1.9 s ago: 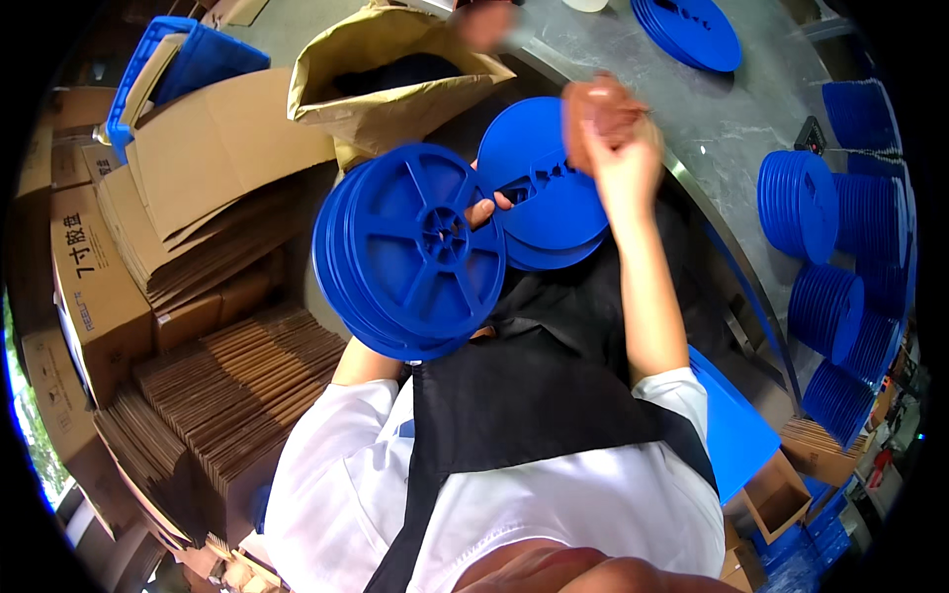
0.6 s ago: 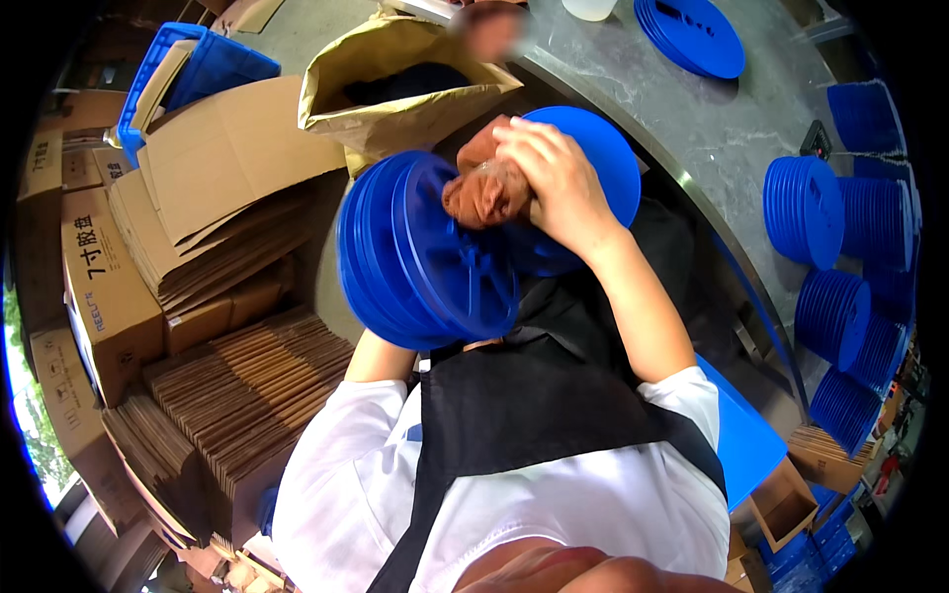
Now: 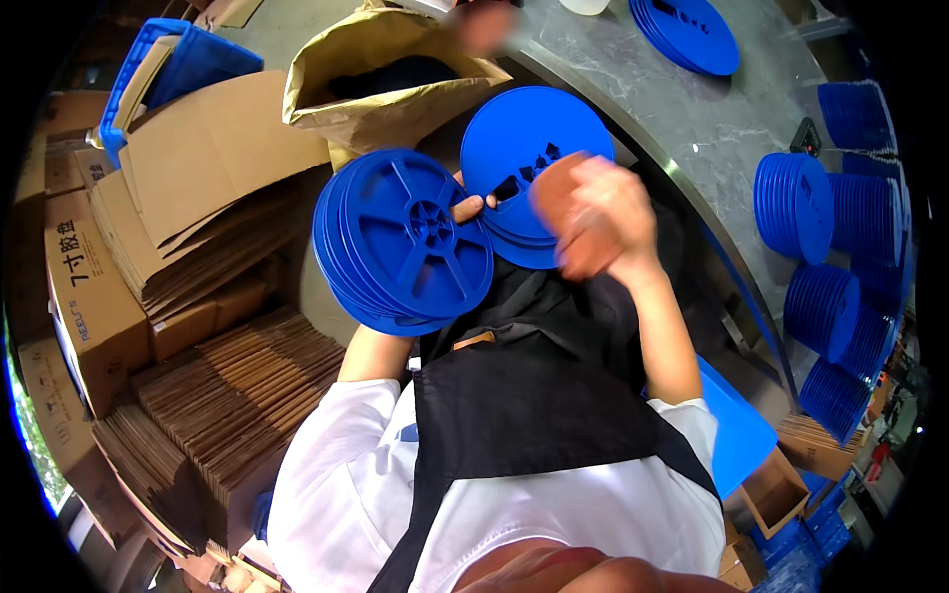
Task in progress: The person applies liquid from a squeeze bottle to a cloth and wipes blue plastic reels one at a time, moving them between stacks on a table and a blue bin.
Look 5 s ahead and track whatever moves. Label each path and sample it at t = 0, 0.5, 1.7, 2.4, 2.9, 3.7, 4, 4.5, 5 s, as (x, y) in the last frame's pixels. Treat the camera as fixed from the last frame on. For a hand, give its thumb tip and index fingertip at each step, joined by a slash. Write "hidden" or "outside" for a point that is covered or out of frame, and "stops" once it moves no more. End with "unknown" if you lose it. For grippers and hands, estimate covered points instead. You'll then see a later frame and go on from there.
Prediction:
brown cloth wiping pad with taped handle: (572, 215) (660, 184) (541, 222) (586, 187) (652, 160) (594, 231) (518, 238) (478, 205) (652, 187)
right hand: (581, 213)/(588, 193) (635, 173)/(618, 141) (562, 213)/(566, 191) (586, 182)/(592, 162) (616, 165)/(606, 142) (592, 227)/(608, 204) (544, 239)/(549, 214) (511, 209)/(503, 180) (625, 185)/(638, 164)

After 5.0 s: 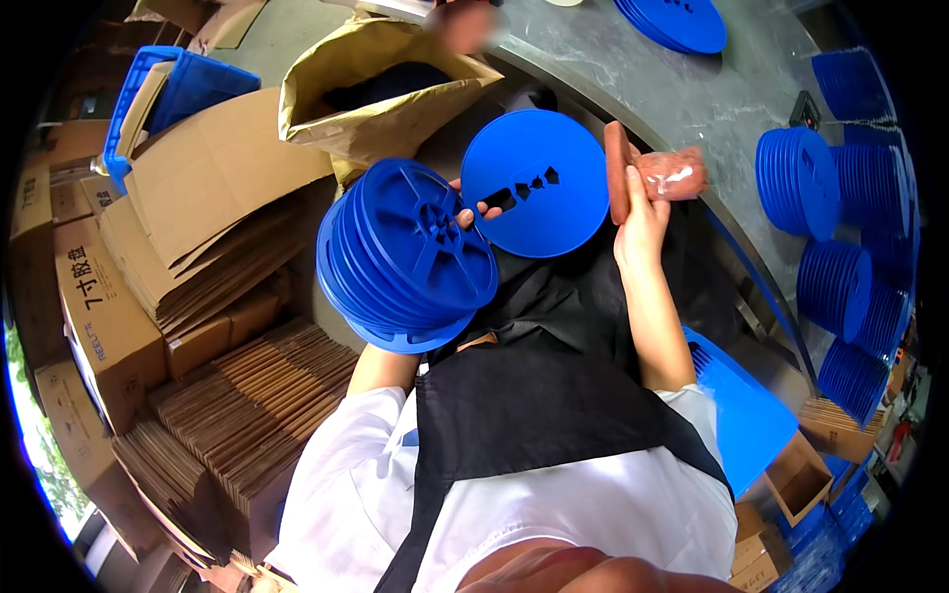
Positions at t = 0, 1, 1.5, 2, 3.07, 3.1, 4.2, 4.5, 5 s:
brown cloth wiping pad with taped handle: (648, 173) (664, 237) (657, 261) (671, 261) (836, 208) (835, 207) (578, 206) (606, 204) (485, 292)
bunch of blue plastic reels: (442, 237) (513, 82) (548, 55) (555, 53) (611, 67) stops
bunch of blue plastic reels: (807, 182) (807, 182) (807, 182) (807, 182) (795, 143) (795, 144) (447, 238) (464, 245) (476, 242)
left hand: (465, 220)/(471, 192) (511, 62)/(522, 56) (522, 36)/(520, 18) (497, 17)/(509, 6) (756, 117)/(743, 112) (756, 118)/(744, 113) (398, 257)/(402, 222) (429, 260)/(422, 206) (443, 251)/(427, 195)
right hand: (620, 173)/(632, 151) (643, 240)/(642, 217) (644, 265)/(647, 236) (661, 266)/(663, 237) (853, 226)/(832, 188) (852, 223)/(831, 186) (589, 209)/(564, 180) (597, 207)/(597, 164) (517, 271)/(503, 250)

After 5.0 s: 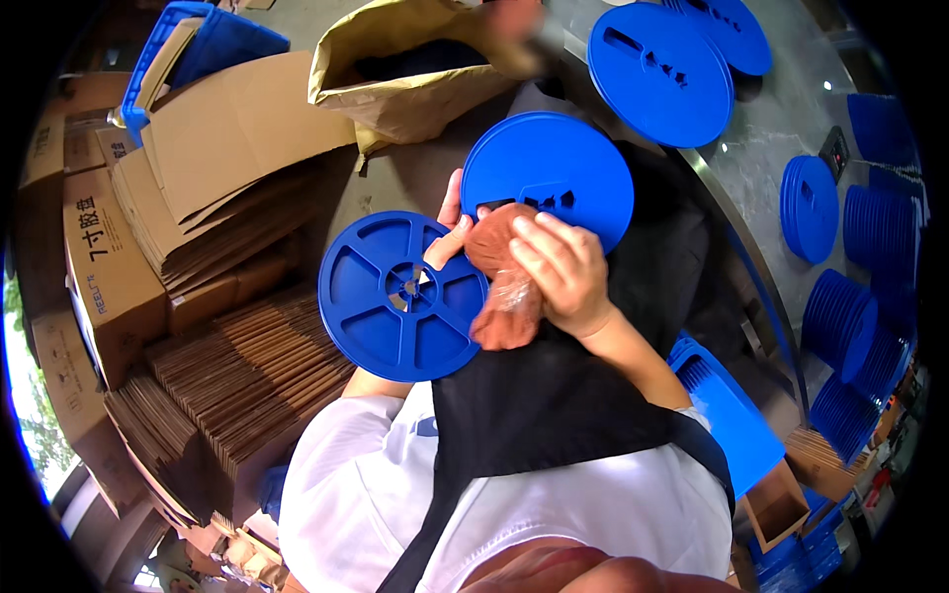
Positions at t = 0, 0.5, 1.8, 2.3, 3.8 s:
brown cloth wiping pad with taped handle: (506, 276) (471, 253) (366, 217) (628, 188) (583, 150)
bunch of blue plastic reels: (501, 225) (508, 235) (495, 231) (452, 235) (446, 242)
left hand: (467, 230)/(456, 173) (478, 240)/(476, 185) (502, 195)/(480, 139) (463, 199)/(447, 153) (443, 234)/(443, 198)
right hand: (539, 259)/(528, 237) (509, 245)/(494, 217) (404, 225)/(383, 184) (624, 187)/(613, 158) (559, 159)/(581, 131)

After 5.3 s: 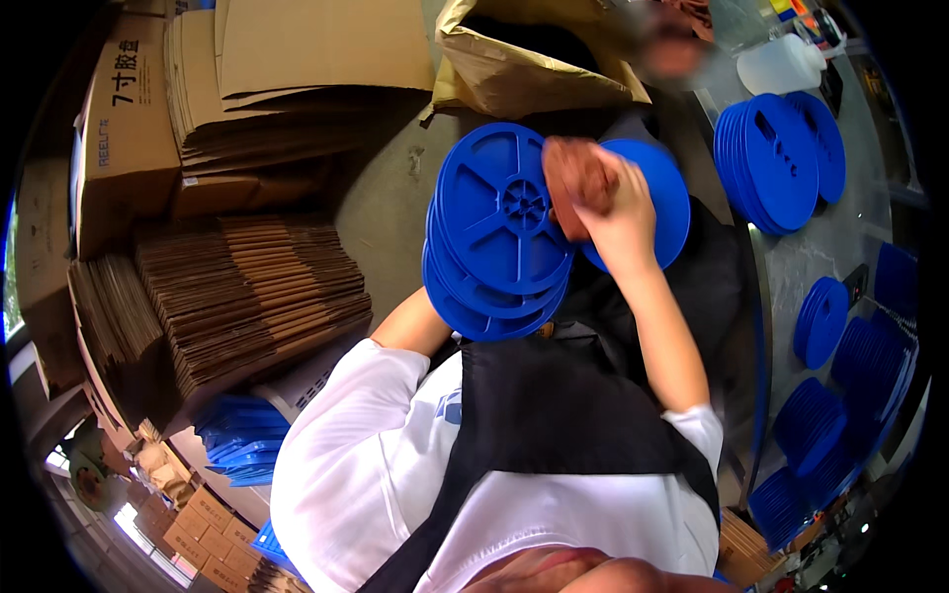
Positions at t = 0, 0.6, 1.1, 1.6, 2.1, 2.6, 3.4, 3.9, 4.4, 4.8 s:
brown cloth wiping pad with taped handle: (575, 184) (626, 247) (573, 269) (694, 187) (629, 167) (795, 256) (819, 376) (825, 364) (821, 484) (817, 473)
bunch of blue plastic reels: (537, 222) (511, 231) (501, 226) (524, 209) (522, 215) (721, 97) (792, 188) stops
blue plastic reel: hidden hidden hidden hidden hidden (701, 79) (815, 136) (814, 281) (837, 410) (833, 396)
left hand: (563, 194)/(568, 161) (541, 217)/(548, 189) (541, 215)/(550, 190) (553, 191)/(551, 168) (592, 176)/(598, 152) (707, 59)/(701, 51) (855, 212)/(850, 184) (829, 271)/(828, 274) (840, 442)/(840, 438) (841, 421)/(837, 420)
right hand: (575, 203)/(590, 168) (630, 238)/(649, 221) (598, 254)/(597, 241) (642, 191)/(639, 163) (598, 185)/(623, 157) (806, 286)/(806, 248) (823, 383)/(831, 359) (828, 362)/(834, 364) (826, 494)/(829, 474) (812, 487)/(820, 473)

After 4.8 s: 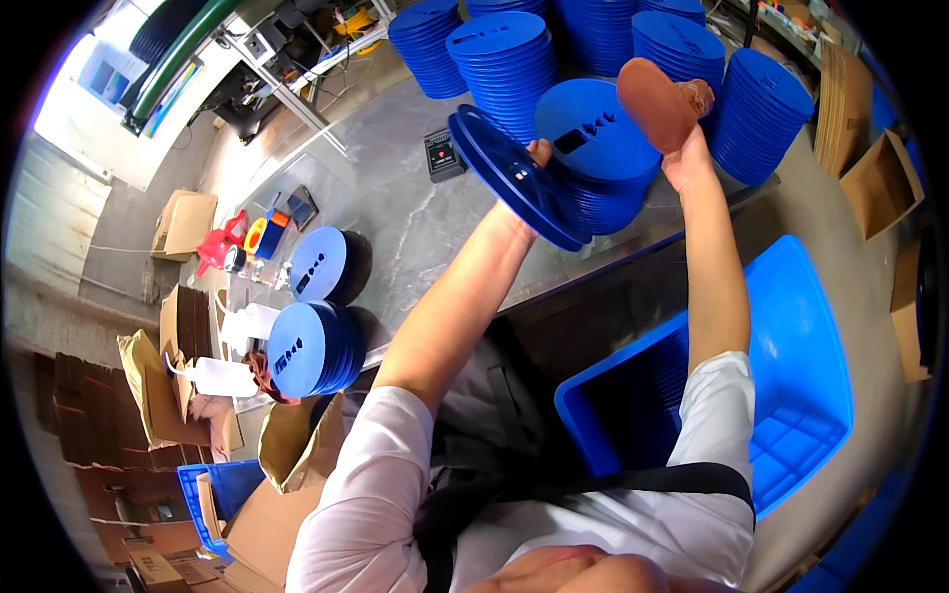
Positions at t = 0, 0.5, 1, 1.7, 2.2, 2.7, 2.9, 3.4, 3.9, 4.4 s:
brown cloth wiping pad with taped handle: (660, 104) (602, 219) (396, 423) (344, 428) (335, 429) (378, 516) (340, 421) (346, 447) (298, 409) (355, 453)
bunch of blue plastic reels: (596, 136) (482, 204) (378, 456) (385, 447) (378, 461) (378, 452) (387, 456) (386, 445) (387, 455) (394, 457)
blue plastic reel: (519, 176) (390, 361) (357, 553) (398, 544) (400, 554) stops
left hand: (547, 137)/(551, 143) (371, 283)/(368, 264) (342, 504)/(330, 487) (358, 500)/(344, 490) (366, 512)/(358, 497) stops
right hand: (677, 103)/(661, 95) (608, 224)/(584, 188) (389, 426)/(383, 405) (352, 436)/(329, 417) (344, 441)/(322, 424) (374, 500)/(363, 502) (343, 438)/(333, 423) (334, 457)/(337, 432) (293, 423)/(286, 402) (366, 459)/(341, 448)

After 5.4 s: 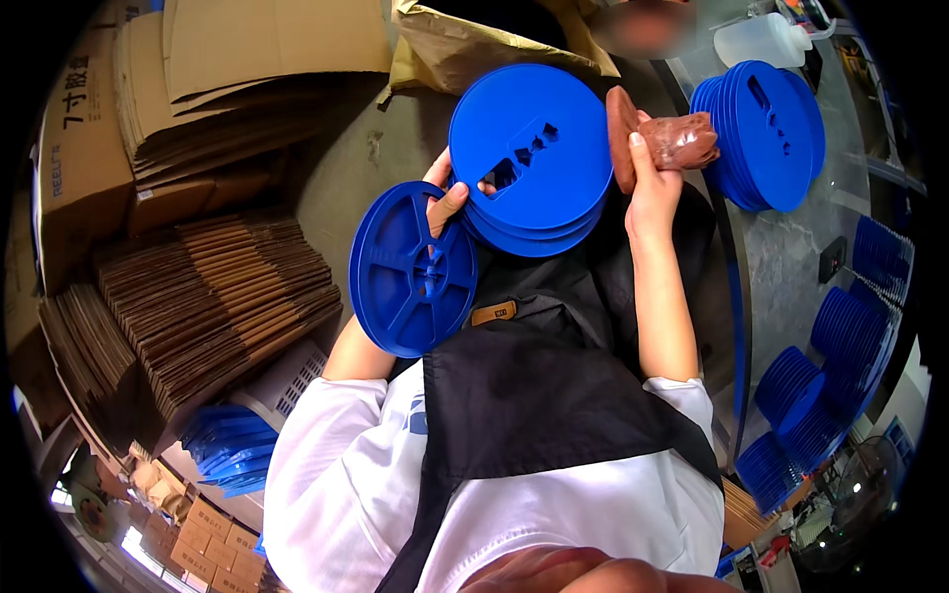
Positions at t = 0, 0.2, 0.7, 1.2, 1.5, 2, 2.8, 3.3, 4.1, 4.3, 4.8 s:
brown cloth wiping pad with taped handle: (655, 141) (675, 137) (432, 300) (583, 223) (516, 203) (485, 197) (675, 204) (658, 40) (663, 172) (579, 154) (481, 144)
bunch of blue plastic reels: (529, 156) (538, 145) (539, 159) (509, 182) (507, 176) (505, 186) (507, 184) (500, 188) (493, 191) stops
blue plastic reel: (414, 268) (418, 261) (423, 276) (429, 291) (422, 294) (406, 282) (418, 270) (424, 268) (418, 270) stops
left hand: (466, 186)/(464, 141) (480, 178)/(476, 133) (521, 172)/(502, 105) (499, 174)/(485, 115) (489, 183)/(480, 124) (477, 194)/(472, 136) (491, 182)/(486, 127) (484, 185)/(466, 132) unknown
right hand: (626, 138)/(637, 119) (662, 134)/(651, 115) (433, 265)/(416, 237) (584, 215)/(593, 189) (551, 203)/(551, 174) (518, 190)/(508, 160) (692, 196)/(664, 151) (660, 37)/outside (647, 168)/(653, 134) (568, 174)/(590, 139) (507, 163)/(510, 124)

